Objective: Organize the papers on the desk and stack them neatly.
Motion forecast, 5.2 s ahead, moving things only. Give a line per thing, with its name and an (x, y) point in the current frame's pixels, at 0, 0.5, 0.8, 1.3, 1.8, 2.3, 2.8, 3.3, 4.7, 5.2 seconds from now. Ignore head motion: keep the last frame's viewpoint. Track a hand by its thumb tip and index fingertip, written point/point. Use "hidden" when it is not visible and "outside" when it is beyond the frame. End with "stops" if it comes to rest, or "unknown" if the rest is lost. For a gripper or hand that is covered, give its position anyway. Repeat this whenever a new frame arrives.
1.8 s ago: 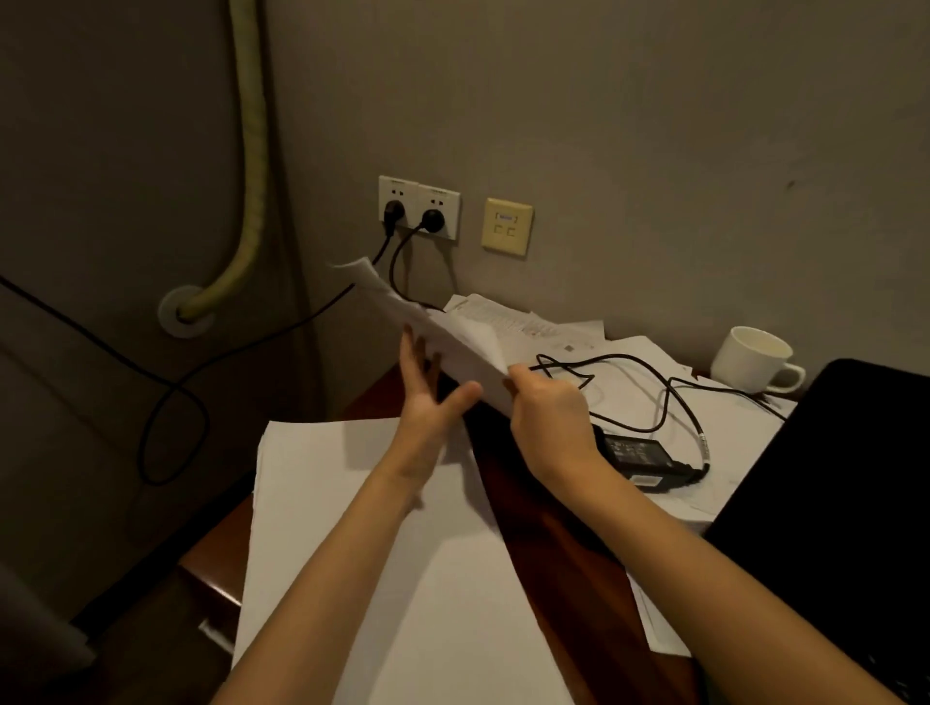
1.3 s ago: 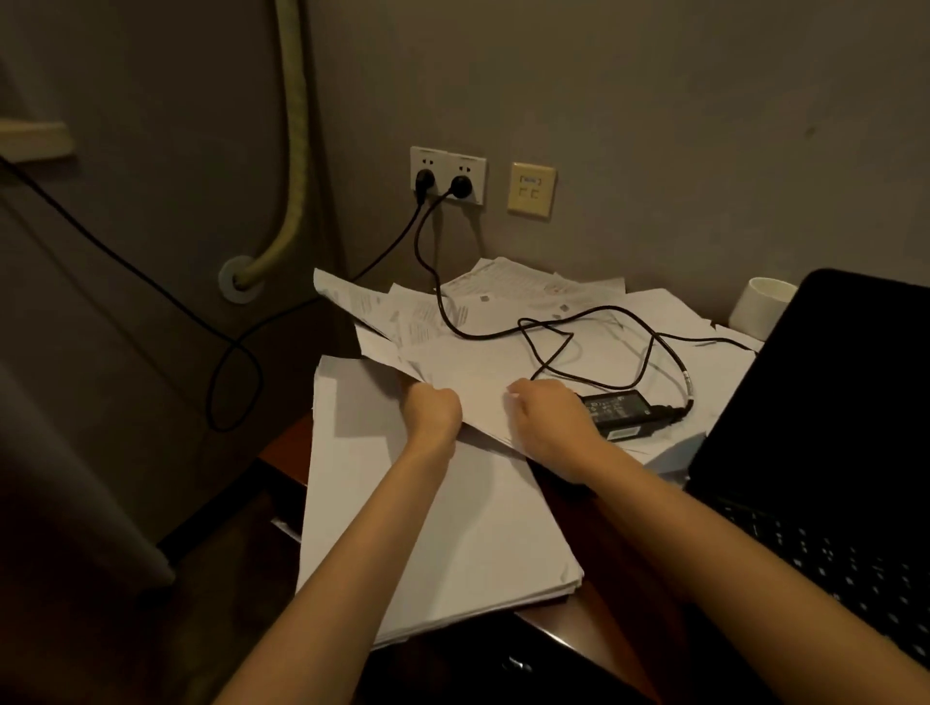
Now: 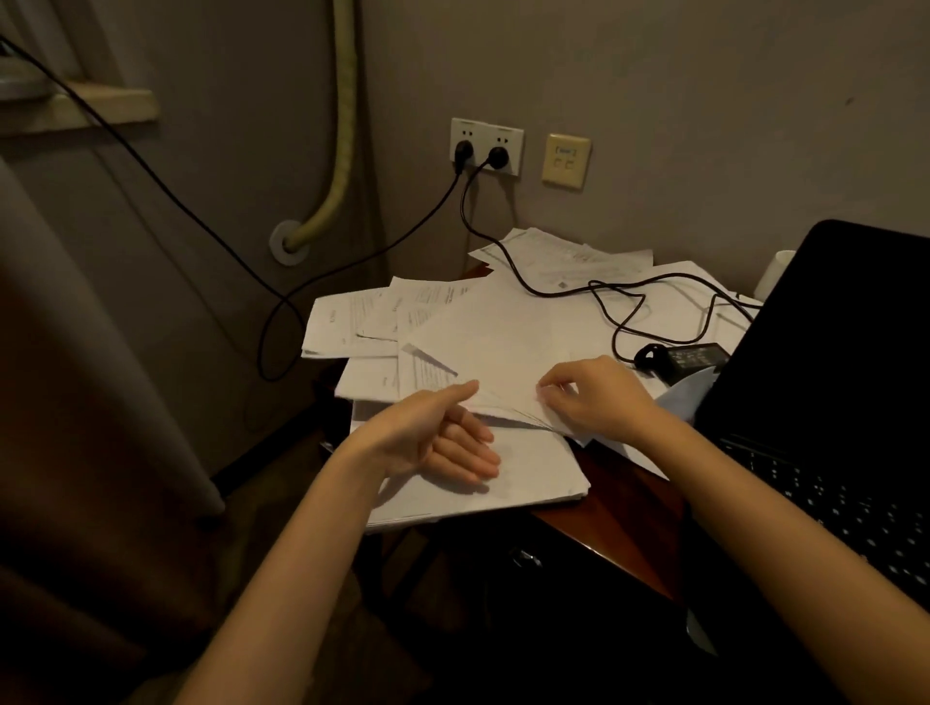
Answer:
stack of printed papers with a cartoon drawing: (494, 349) (513, 327) (480, 245) (447, 320) (436, 263) (500, 301) (422, 354) (387, 290) (442, 389) (376, 334)
left hand: (482, 389)/(491, 445) (431, 338)/(452, 355) (451, 312)/(340, 236) (397, 309)/(398, 293) (368, 265)/(374, 261) (422, 282)/(429, 267) (365, 345)/(367, 336) (344, 323)/(357, 327) (362, 315)/(395, 334) (334, 360)/(333, 354)
right hand: (538, 387)/(536, 382) (559, 337)/(557, 342) (526, 310)/(509, 311) (525, 381)/(515, 351) (594, 272)/(585, 283) (573, 245)/(551, 255) (563, 297)/(539, 317) (559, 391)/(564, 362) (531, 425)/(506, 411) (553, 402)/(548, 370)

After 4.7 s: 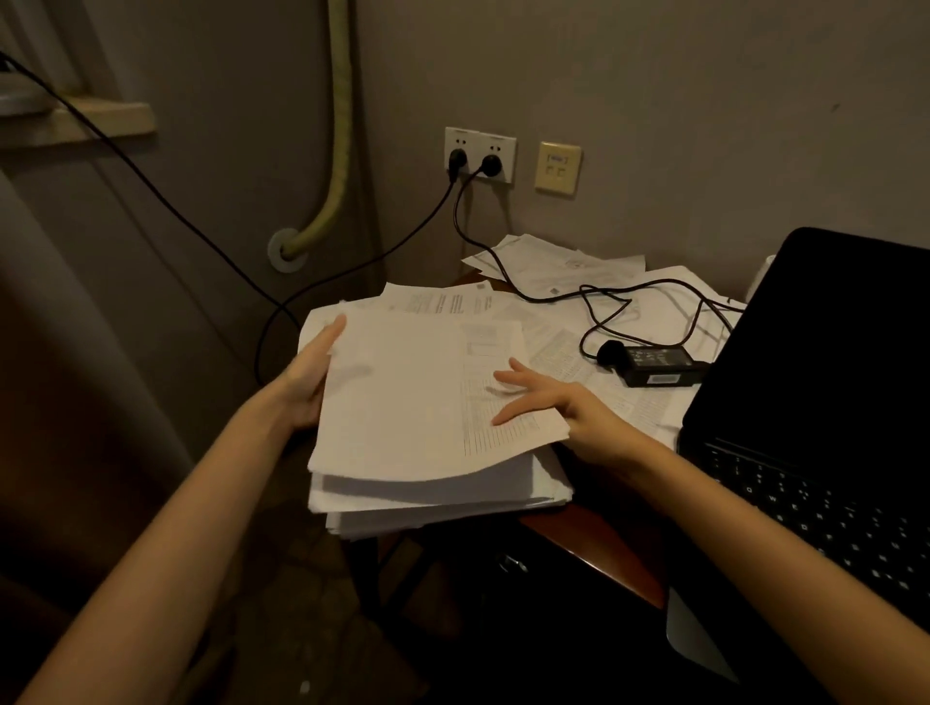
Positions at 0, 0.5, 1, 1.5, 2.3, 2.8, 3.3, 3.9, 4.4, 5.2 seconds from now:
stack of printed papers with a cartoon drawing: (429, 395) (366, 341) (398, 348) (408, 395) (324, 323) (299, 331) (315, 371) (349, 397) (299, 379) (314, 424)
sheet printed with a table: (559, 356) (547, 363) (561, 368) (438, 310) (325, 320) (296, 328) (311, 368) hidden hidden hidden
printed text document: hidden hidden hidden (549, 360) (483, 380) (470, 381) (362, 283) (344, 398) (296, 377) (311, 427)
printed text document: hidden hidden hidden hidden (454, 313) (454, 313) (454, 313) (454, 313) (469, 337) (392, 290)
left hand: (350, 323)/(384, 341) (323, 367)/(324, 361) (348, 360)/(345, 348) (356, 321)/(395, 332) (303, 362)/(298, 349) (279, 375)/(267, 369) (302, 392)/(287, 392) (320, 413)/(298, 390) (284, 441)/(251, 431) (258, 450)/(236, 438)
right hand: (516, 431)/(491, 417) (541, 408)/(537, 376) (595, 378)/(597, 378) (437, 352)/(442, 356) (465, 432)/(482, 390) (502, 396)/(504, 409) (397, 298)/(397, 299) (457, 348)/(462, 327) (481, 372)/(484, 341) (419, 308)/(422, 310)

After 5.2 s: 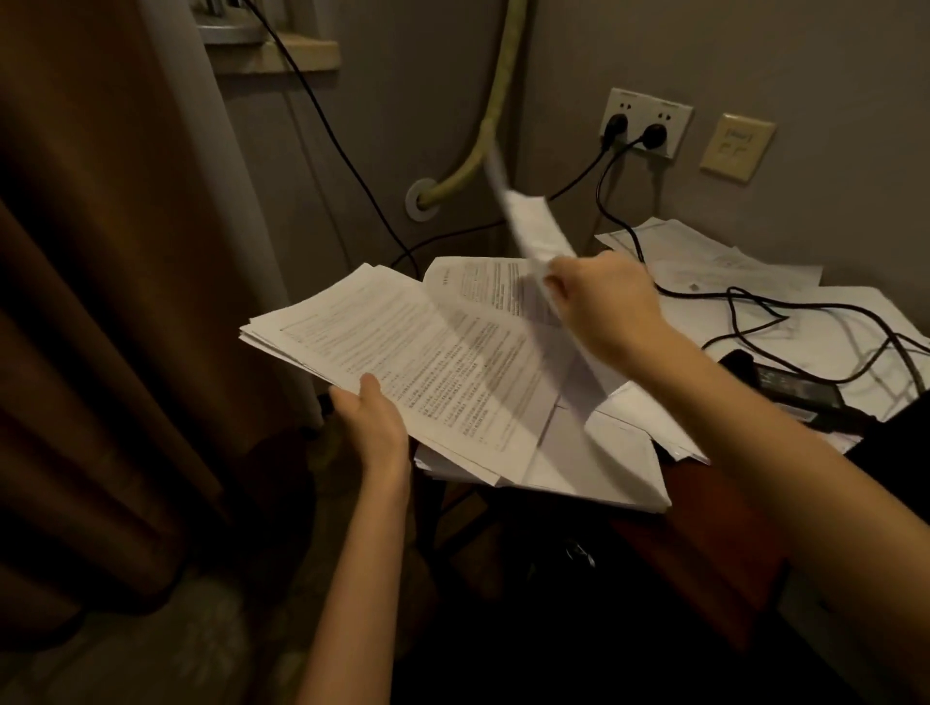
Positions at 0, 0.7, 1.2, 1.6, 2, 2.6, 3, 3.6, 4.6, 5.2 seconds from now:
stack of printed papers with a cartoon drawing: (421, 363) (338, 363) (309, 358) (294, 370) (312, 354) (414, 342) (413, 361) (378, 331) (360, 345) (435, 334)
printed text document: (541, 240) (334, 358) (305, 351) (290, 362) (305, 348) hidden hidden hidden hidden hidden
printed text document: (501, 288) (501, 288) (512, 288) (522, 292) (512, 285) (459, 327) (420, 355) (391, 325) (378, 337) (444, 329)
blank white sheet: hidden hidden hidden (657, 354) (657, 354) (657, 354) (657, 354) (657, 354) (671, 348) (669, 333)
left hand: (370, 373)/(354, 358) (313, 412)/(283, 407) (306, 411)/(264, 409) (288, 424)/(243, 430) (315, 413)/(265, 405) (372, 358)/(364, 354) (393, 389)/(355, 362) (417, 370)/(347, 369) (404, 368)/(339, 385) (399, 381)/(357, 353)
right hand: (548, 273)/(549, 276) (522, 341)/(540, 298) (508, 341)/(543, 319) (464, 331)/(507, 312) (542, 318)/(542, 311) (423, 387)/(431, 370) (482, 351)/(473, 335) (560, 387)/(601, 361) (562, 398)/(602, 358) (690, 336)/(666, 358)

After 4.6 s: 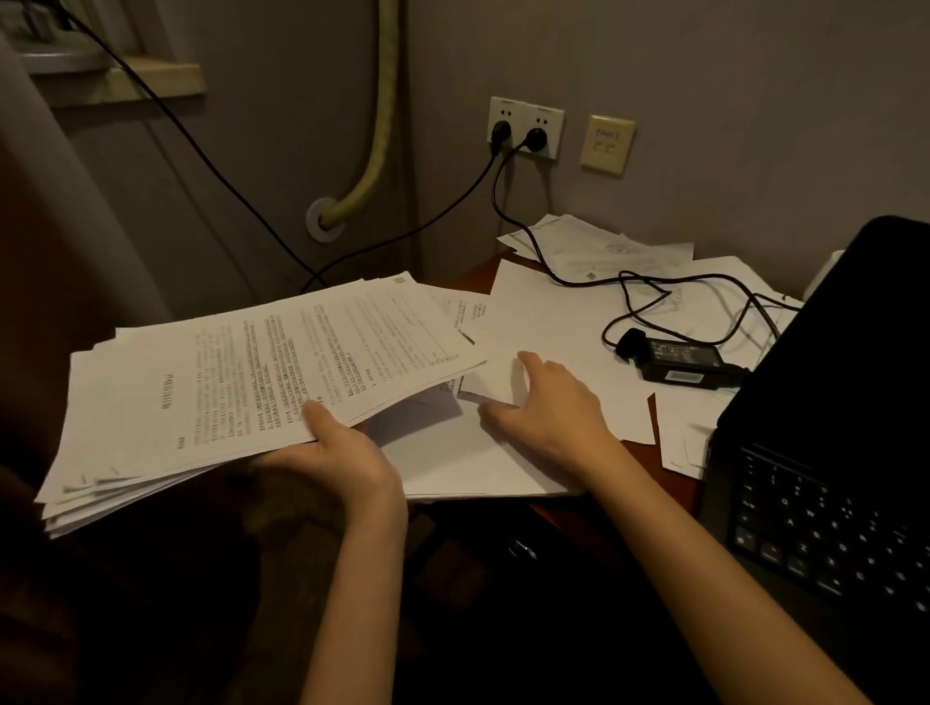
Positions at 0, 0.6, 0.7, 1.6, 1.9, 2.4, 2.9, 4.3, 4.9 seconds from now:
stack of printed papers with a cartoon drawing: (262, 385) (345, 361) (394, 381) (380, 390) (367, 394) (350, 391) (374, 399) (417, 342) (440, 416)
printed text document: (262, 381) (343, 361) (391, 381) hidden hidden hidden hidden hidden hidden
blank white sheet: (559, 342) (558, 327) (556, 282) (368, 385) (360, 388) (339, 387) hidden hidden hidden
printed text document: hidden hidden hidden (550, 323) (567, 337) (565, 303) (355, 385) (412, 340) hidden
printed text document: hidden hidden hidden (446, 310) (446, 310) (446, 310) (446, 310) (480, 208) (445, 408)
left hand: (314, 401)/(245, 432) (311, 415)/(261, 394) (330, 415)/(288, 383) (330, 411)/(284, 395) (335, 414)/(283, 413) (332, 415)/(266, 438) (359, 399)/(294, 423) (318, 391)/(263, 363) (361, 343)/(336, 363)
right hand: (482, 402)/(514, 356) (586, 324)/(569, 347) (581, 313)/(563, 311) (565, 367)/(569, 317) (555, 429)/(554, 354) (606, 312)/(613, 329) (327, 281)/(339, 349) (548, 282)/(551, 302) (379, 365)/(393, 388)

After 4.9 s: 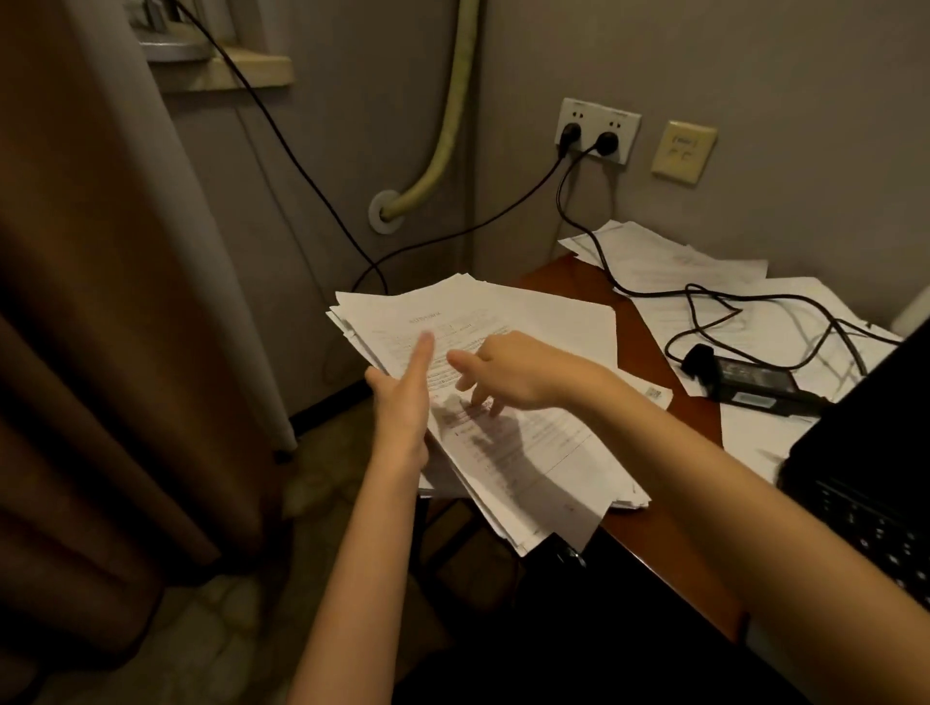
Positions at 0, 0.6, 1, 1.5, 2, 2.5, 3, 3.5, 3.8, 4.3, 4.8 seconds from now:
stack of printed papers with a cartoon drawing: (494, 414) (541, 199) (550, 236) (552, 253) (547, 264) (522, 372) (516, 393) (524, 398) (500, 396) stops
printed text document: (501, 407) (546, 201) (555, 247) (557, 254) (550, 271) (523, 372) (517, 393) (524, 398) (500, 396) stops
single printed text sheet: (683, 317) (683, 317) (683, 317) (683, 317) (683, 317) (683, 317) (683, 317) (683, 317) (683, 317) (683, 317) (703, 242)
left hand: (430, 335)/(401, 352) (478, 164)/(461, 122) (472, 126)/(468, 123) (452, 6)/(463, 66) (461, 4)/outside (463, 343)/(448, 337) (496, 408)/(445, 355) (525, 346)/(507, 318) (608, 302)/(613, 296) (603, 273)/(602, 271) (602, 275)/(620, 265)
right hand: (448, 357)/(456, 382) (638, 216)/(635, 208) (646, 240)/(650, 232) (627, 257)/(637, 242) (631, 275)/(624, 274) (596, 376)/(593, 371) (607, 395)/(625, 364) (615, 367)/(626, 343) (647, 342)/(648, 320) (638, 319)/(667, 307) (651, 320)/(667, 312)

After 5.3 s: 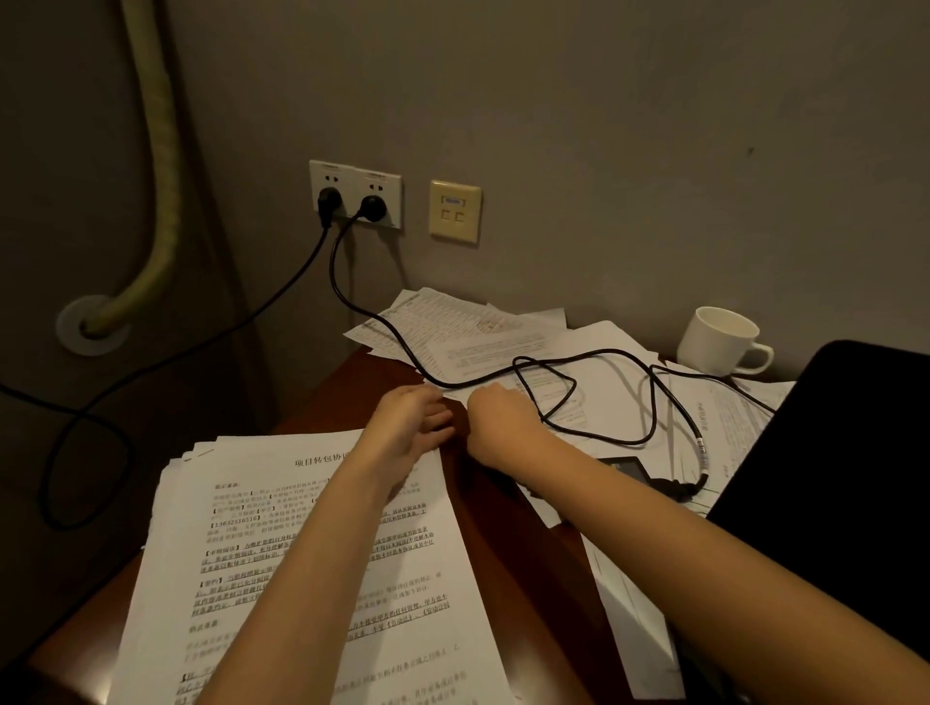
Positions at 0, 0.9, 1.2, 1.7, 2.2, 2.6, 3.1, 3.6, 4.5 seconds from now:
single printed text sheet: (509, 385) (507, 379) (506, 377) (487, 393) (459, 404) (353, 460) (402, 499) (417, 499) (395, 547)
bundle of white forms with a red stamp: (453, 326) (453, 326) (453, 326) (453, 326) (453, 326) (453, 326) (461, 334) (465, 315) (378, 344)
left hand: (442, 397)/(437, 389) (368, 373)/(371, 367) (402, 382)/(409, 381) (439, 380)/(443, 381) (378, 377)/(391, 355) (223, 412)/(171, 394) (316, 434)/(306, 390) (324, 420)/(314, 390) (165, 362)/(291, 396)
right hand: (475, 430)/(478, 411) (478, 411)/(475, 404) (486, 407)/(474, 395) (439, 421)/(463, 428) (531, 433)/(532, 415) (462, 413)/(460, 405) (451, 384)/(455, 372) (494, 325)/(497, 328) (469, 313)/(446, 324)

